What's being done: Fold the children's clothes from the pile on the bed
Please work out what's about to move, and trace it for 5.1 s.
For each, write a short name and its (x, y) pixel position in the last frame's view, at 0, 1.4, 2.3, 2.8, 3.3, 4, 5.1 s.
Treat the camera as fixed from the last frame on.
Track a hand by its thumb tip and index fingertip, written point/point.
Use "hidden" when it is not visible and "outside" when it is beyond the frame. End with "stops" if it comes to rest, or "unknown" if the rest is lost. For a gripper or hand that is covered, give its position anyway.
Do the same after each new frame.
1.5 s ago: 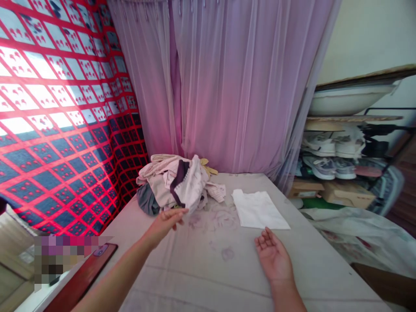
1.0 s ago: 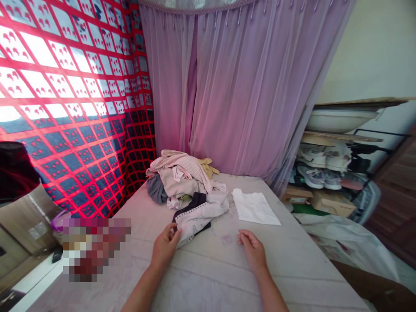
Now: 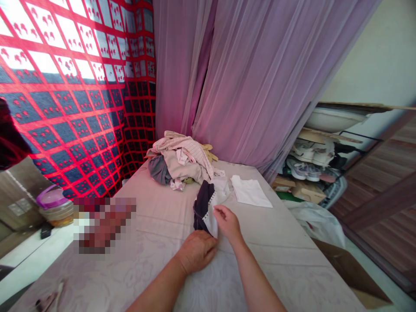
light gray T-shirt with dark sleeves: (208, 206) (221, 209) (226, 206) (202, 216) (200, 213) (204, 211) (184, 213)
left hand: (213, 251)/(215, 250) (195, 223)/(198, 222) (200, 214)/(202, 211) (157, 197)/(160, 189) (210, 229)/(208, 218) (204, 181)/(201, 179) (166, 221)/(170, 214)
right hand: (214, 212)/(212, 209) (247, 241)/(242, 232) (255, 231)/(253, 225) (238, 225)/(233, 225) (219, 228)/(212, 227) (216, 226)/(214, 212) (213, 214)/(214, 206)

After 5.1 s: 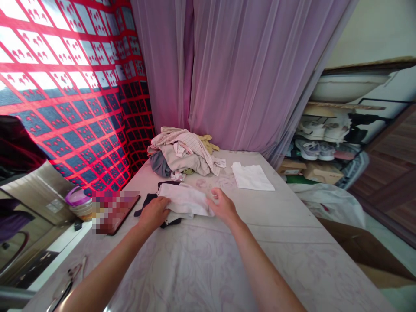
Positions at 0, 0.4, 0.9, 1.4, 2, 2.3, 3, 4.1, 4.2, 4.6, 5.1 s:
light gray T-shirt with dark sleeves: (182, 200) (183, 203) (200, 181) (209, 159) (183, 154) (209, 157) (211, 210) stops
left hand: (166, 209)/(170, 202) (152, 197)/(154, 192) (158, 144)/(160, 140) unknown
right hand: (209, 199)/(210, 193) (225, 194)/(221, 192) (259, 144)/(254, 140) (277, 123)/(271, 119) (243, 113)/(239, 118) (239, 142)/(240, 138) (244, 190)/(240, 189) (254, 219)/(251, 218) (255, 223)/(253, 223) (254, 253)/(247, 237) (256, 249)/(258, 252)

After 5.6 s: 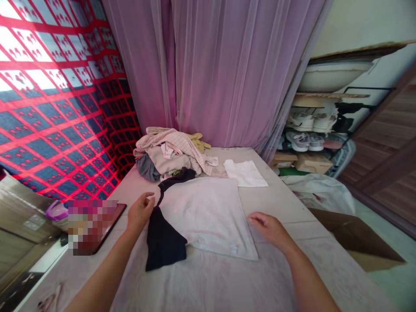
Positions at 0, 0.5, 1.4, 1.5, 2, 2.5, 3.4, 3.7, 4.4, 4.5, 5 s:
light gray T-shirt with dark sleeves: (200, 215) (201, 215) (200, 197) (200, 197) (202, 196) (200, 195) (202, 201) (200, 203) (198, 200) (198, 200) (201, 202)
left hand: (153, 198)/(154, 195) (184, 170)/(182, 171) (177, 210)/(181, 205) (172, 218)/(176, 211) (177, 239)/(175, 228) (170, 222)/(174, 219) (161, 199)/(155, 203) (155, 201)/(152, 200) (188, 221)/(191, 206) (189, 224)/(193, 209) (188, 225)/(192, 209)
right hand: (248, 218)/(245, 221) (233, 180)/(233, 181) (227, 206)/(224, 201) (230, 217)/(227, 211) (240, 232)/(238, 231) (243, 230)/(241, 234) (243, 228)/(239, 230) (243, 227)/(239, 230) (226, 218)/(221, 206) (222, 218)/(218, 206) (237, 178)/(237, 174)

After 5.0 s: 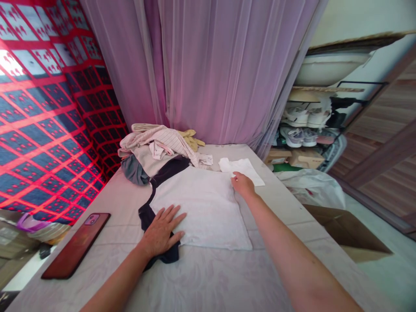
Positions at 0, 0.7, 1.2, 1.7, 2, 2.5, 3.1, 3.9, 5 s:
folded white garment: (244, 170) (244, 170) (242, 172) (233, 158) (231, 140) (235, 163) (235, 163) (235, 163) (232, 163)
right hand: (233, 178)/(233, 174) (233, 175)/(231, 177) (248, 178)/(256, 177) (237, 147)/(238, 144) (238, 134)/(240, 130) (248, 168)/(250, 162) (227, 170)/(225, 169) (239, 179)/(238, 176) (242, 164)/(243, 161)

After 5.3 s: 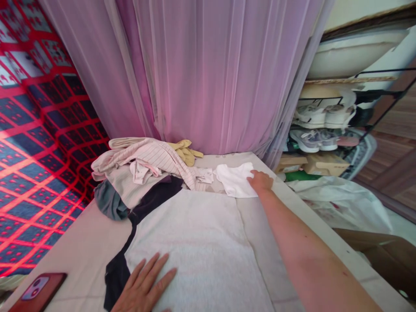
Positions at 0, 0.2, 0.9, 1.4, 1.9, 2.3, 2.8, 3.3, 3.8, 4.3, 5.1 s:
light gray T-shirt with dark sleeves: (188, 253) (188, 253) (188, 253) (188, 253) (188, 253) (177, 243) (173, 242) (173, 237) (193, 249) (200, 258) (202, 264)
left hand: (166, 308)/(177, 273) (166, 308)/(177, 273) (165, 308)/(175, 274) (168, 305)/(176, 268) outside (204, 284)/(205, 288) (164, 279)/(165, 271) (150, 277)/(152, 266) outside outside (147, 213)/(146, 219)
right hand: (249, 176)/(252, 172) (252, 174)/(252, 171) (245, 183)/(238, 181) (246, 250)/(247, 248) (256, 263)/(244, 256) (267, 246)/(254, 239) (239, 223)/(235, 212) (233, 209)/(231, 207) (246, 190)/(241, 186) (249, 204)/(249, 199) (255, 223)/(249, 218)

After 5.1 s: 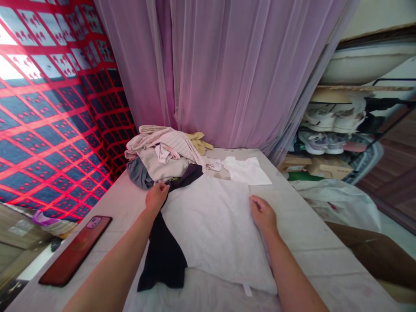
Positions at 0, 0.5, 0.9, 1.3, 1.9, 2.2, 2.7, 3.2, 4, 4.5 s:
light gray T-shirt with dark sleeves: (208, 225) (205, 221) (207, 222) (207, 222) (207, 222) (206, 219) (206, 225) (209, 215) (207, 210) (207, 211)
left hand: (168, 185)/(166, 189) (167, 188)/(164, 185) (181, 229)/(183, 213) (157, 255)/(163, 237) (145, 271)/(156, 265) (155, 254)/(161, 251) (147, 266)/(150, 270) (166, 211)/(163, 217) (155, 231)/(154, 214) (151, 229)/(154, 216)
right hand: (253, 201)/(248, 199) (250, 202)/(247, 198) (244, 205)/(244, 196) (235, 233)/(232, 219) (252, 278)/(246, 272) (258, 270)/(247, 263) (262, 278)/(258, 280) (257, 233)/(252, 234) (256, 233)/(257, 218) (257, 234)/(256, 222)

